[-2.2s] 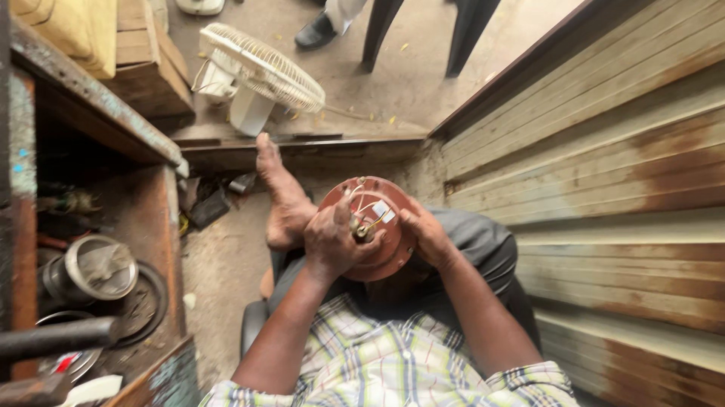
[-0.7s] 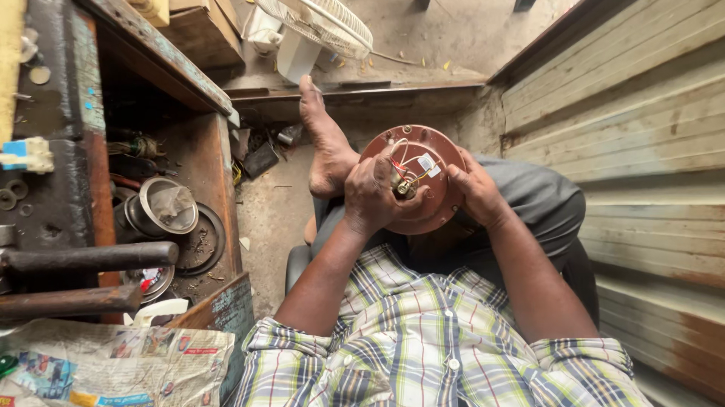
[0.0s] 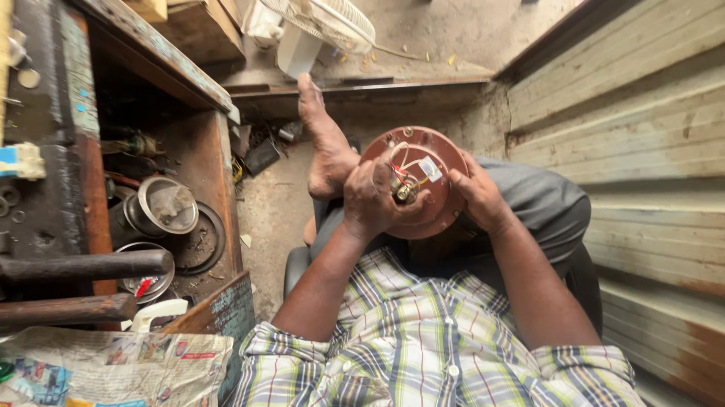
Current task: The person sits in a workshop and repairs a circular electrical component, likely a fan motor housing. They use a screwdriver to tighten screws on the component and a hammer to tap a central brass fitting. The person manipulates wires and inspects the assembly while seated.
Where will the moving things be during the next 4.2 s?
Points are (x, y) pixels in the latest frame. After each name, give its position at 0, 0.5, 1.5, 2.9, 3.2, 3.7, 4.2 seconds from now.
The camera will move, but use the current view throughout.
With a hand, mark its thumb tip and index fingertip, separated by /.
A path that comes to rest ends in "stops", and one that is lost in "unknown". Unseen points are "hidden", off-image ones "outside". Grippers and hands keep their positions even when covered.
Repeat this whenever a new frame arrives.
round reddish-brown fan motor housing: (415, 182) (405, 187) (422, 161) (393, 165) (390, 165) (393, 166) (401, 171)
left hand: (428, 195)/(397, 147) (423, 194)/(396, 148) (434, 162)/(412, 118) (398, 166)/(371, 126) (401, 165)/(376, 124) (407, 169)/(382, 126) (411, 172)/(385, 132)
right hand: (453, 172)/(442, 150) (443, 173)/(432, 148) (456, 150)/(446, 126) (477, 133)/(422, 125) (460, 133)/(414, 131) (429, 154)/(420, 131) (436, 158)/(427, 134)

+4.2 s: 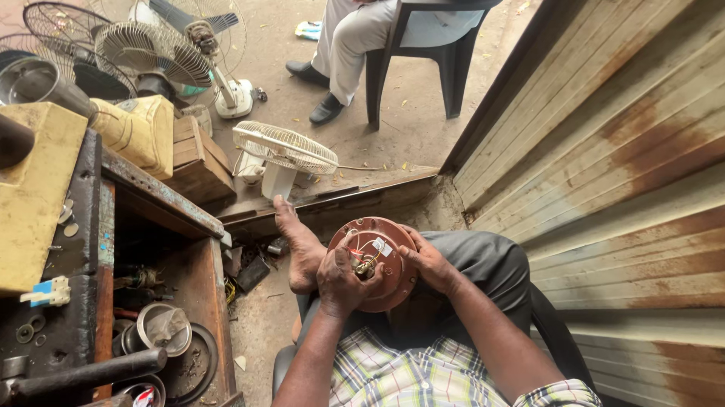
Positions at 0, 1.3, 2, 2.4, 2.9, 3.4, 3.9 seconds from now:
round reddish-brown fan motor housing: (373, 263) (372, 265) (376, 265) (375, 265) (373, 266) (381, 251) (368, 254)
left hand: (381, 264)/(351, 235) (382, 270)/(350, 238) (384, 271)/(352, 238) (384, 270)/(352, 239) (383, 271)/(349, 241) (394, 252)/(360, 221) (373, 246)/(339, 219)
right hand: (400, 247)/(393, 228) (401, 248)/(393, 227) (404, 251)/(397, 229) (404, 250)/(397, 228) (401, 250)/(394, 229) (414, 236)/(406, 215) (399, 238)/(385, 227)

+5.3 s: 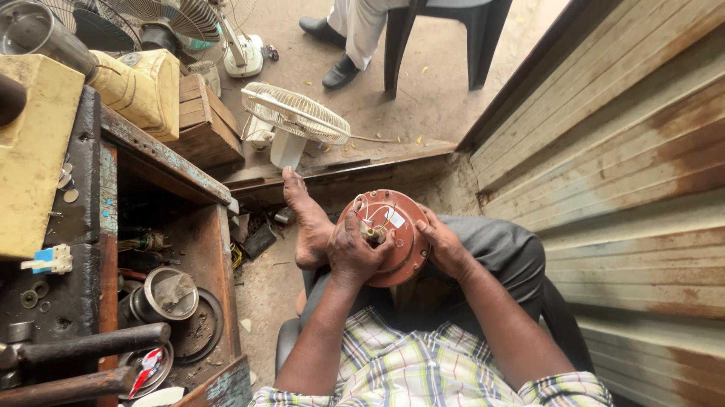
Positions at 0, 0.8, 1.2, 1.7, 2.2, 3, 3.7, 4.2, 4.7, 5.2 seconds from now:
round reddish-brown fan motor housing: (383, 237) (382, 245) (370, 244) (365, 243) (372, 239) (370, 240) (375, 239) (359, 241) (378, 250) (374, 252)
left hand: (391, 234)/(356, 199) (388, 242)/(348, 210) (381, 241)/(348, 208) (374, 237)/(340, 203) (379, 229)/(344, 209) (382, 230)/(344, 211) (386, 234)/(349, 208) (364, 234)/(333, 219) (391, 244)/(352, 229) (389, 246)/(350, 227)
right hand: (420, 221)/(406, 206) (417, 227)/(399, 216) (411, 230)/(398, 212) (398, 226)/(387, 210) (407, 219)/(391, 208) (407, 223)/(395, 208) (411, 225)/(400, 208) (395, 228)/(380, 220) (417, 234)/(404, 216) (413, 237)/(399, 221)

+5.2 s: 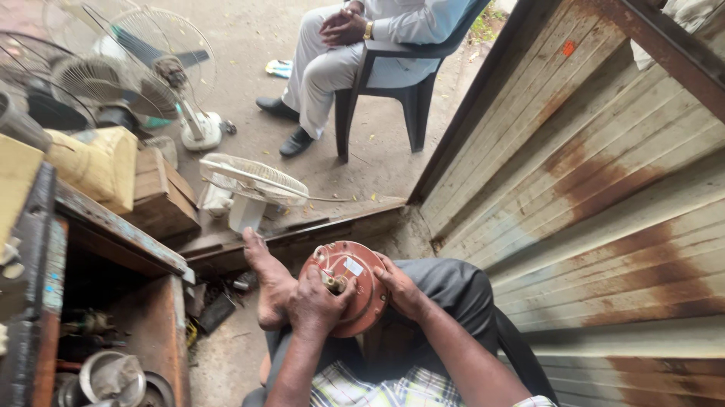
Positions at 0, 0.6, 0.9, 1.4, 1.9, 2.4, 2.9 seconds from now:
round reddish-brown fan motor housing: (343, 287) (341, 260) (339, 273) stops
left hand: (356, 280)/(318, 265) (352, 261)/(317, 246) (348, 264)/(314, 233) (347, 270)/(311, 258) (348, 272)/(313, 251) stops
right hand: (378, 270)/(365, 256) (377, 251)/(367, 236) (373, 254)/(361, 241) (368, 259)/(356, 246) (371, 264)/(358, 250) (364, 267)/(359, 245) (361, 271)/(358, 243)

